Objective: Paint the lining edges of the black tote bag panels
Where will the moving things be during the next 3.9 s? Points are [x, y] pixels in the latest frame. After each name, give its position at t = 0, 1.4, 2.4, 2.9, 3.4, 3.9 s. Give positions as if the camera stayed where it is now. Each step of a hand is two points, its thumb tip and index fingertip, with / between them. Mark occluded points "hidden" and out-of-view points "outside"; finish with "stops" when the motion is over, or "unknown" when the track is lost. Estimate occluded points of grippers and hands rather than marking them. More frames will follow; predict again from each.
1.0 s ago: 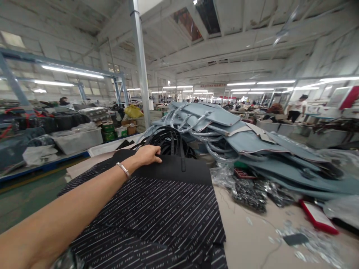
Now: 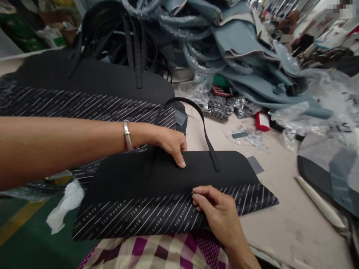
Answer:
left hand: [183, 169]/[180, 162] [182, 179]/[185, 179] [182, 178]/[186, 177] [184, 170]/[188, 173] [182, 172]/[188, 173] [186, 169]/[187, 171]
right hand: [194, 195]/[191, 193] [192, 192]/[194, 197] [192, 190]/[198, 196] [194, 190]/[191, 191] [192, 188]/[195, 194] [194, 190]/[190, 191]

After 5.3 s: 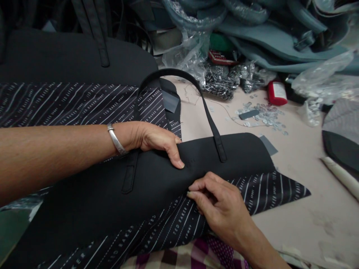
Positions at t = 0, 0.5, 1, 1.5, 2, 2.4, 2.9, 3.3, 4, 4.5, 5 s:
black tote bag panel with striped lining: [165, 194] [165, 192] [117, 155] [189, 166] [191, 167] [193, 165] [187, 171] [186, 169] [184, 168] [189, 165] [190, 169]
cream-handled hand tool: [342, 177] [342, 177] [342, 177] [342, 177] [342, 177] [342, 177] [342, 177] [342, 177] [342, 177] [325, 166] [306, 153]
small silver metal washer: hidden hidden hidden hidden hidden [257, 126] [249, 130] [193, 144] [193, 144] [198, 143] [195, 144]
left hand: [178, 174]/[185, 171] [180, 175]/[182, 174] [212, 164]/[199, 154] unknown

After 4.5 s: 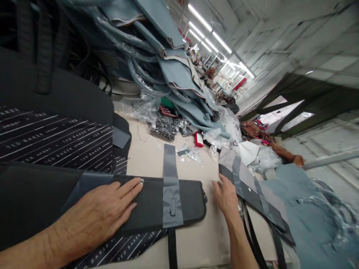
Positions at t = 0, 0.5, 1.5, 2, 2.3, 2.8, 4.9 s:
black tote bag panel with striped lining: [129, 205] [130, 210] [122, 210] [127, 208] [128, 208] [127, 212] [235, 166]
cream-handled hand tool: [220, 190] [209, 181] [165, 178] [124, 158] [135, 164] [180, 164] [203, 160]
left hand: [128, 200]/[141, 187] [129, 204]/[140, 190] [131, 205]/[138, 192] [131, 208]/[134, 197] [132, 207]/[135, 195] [127, 208]/[127, 200] outside/[125, 212]
right hand: [211, 180]/[213, 177] [224, 173]/[218, 176] [163, 160]/[163, 181] [91, 152]/[107, 174] [99, 159]/[115, 180] [159, 162]/[167, 178] [169, 264]/[159, 257]

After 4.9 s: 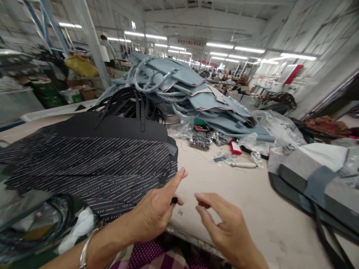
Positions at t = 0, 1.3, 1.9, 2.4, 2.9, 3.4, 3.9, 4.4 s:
black tote bag panel with striped lining: [109, 146] [117, 148] [133, 146] [166, 198] [167, 207] [168, 216] stops
small dark snap fastener: [174, 200] hidden hidden [200, 198] [187, 214] [181, 216] [182, 216] [186, 211]
left hand: [169, 204]/[181, 170] [120, 128]/[121, 120] [135, 132]/[130, 126] [186, 175]/[178, 168] unknown

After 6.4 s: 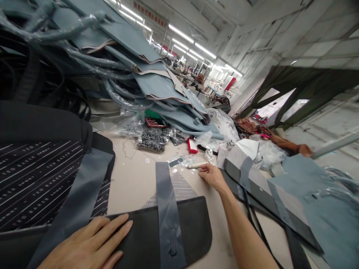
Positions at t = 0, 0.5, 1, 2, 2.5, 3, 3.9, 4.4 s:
black tote bag panel with striped lining: hidden hidden [118, 246] outside outside outside outside outside
cream-handled hand tool: [197, 164] [197, 164] [197, 164] [197, 164] [197, 164] [189, 175] [164, 204] [159, 210]
small silver metal washer: hidden hidden [190, 167] [143, 201] [128, 218] [129, 218] [129, 219] [128, 222]
right hand: [198, 168]/[199, 169] [191, 169]/[193, 168] [191, 167]/[193, 166] [144, 208]/[145, 197] [139, 217]/[125, 215] [189, 163]/[189, 160] [174, 177]/[179, 198] [166, 186]/[170, 210]

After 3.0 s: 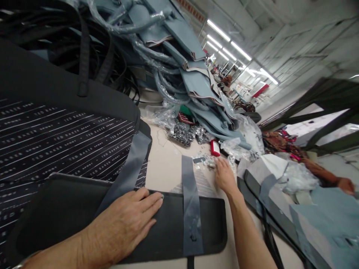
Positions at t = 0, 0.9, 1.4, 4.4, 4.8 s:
black tote bag panel with striped lining: [140, 223] [138, 227] [134, 225] [321, 227] [311, 216]
cream-handled hand tool: [211, 175] [187, 194] [184, 197] outside [301, 255]
left hand: [155, 217]/[164, 204] [155, 222]/[159, 212] [154, 222]/[157, 214] unknown
right hand: [212, 163]/[212, 160] [206, 172]/[206, 192] [200, 178]/[201, 200] [351, 260]/[358, 267] [272, 217]/[265, 211]

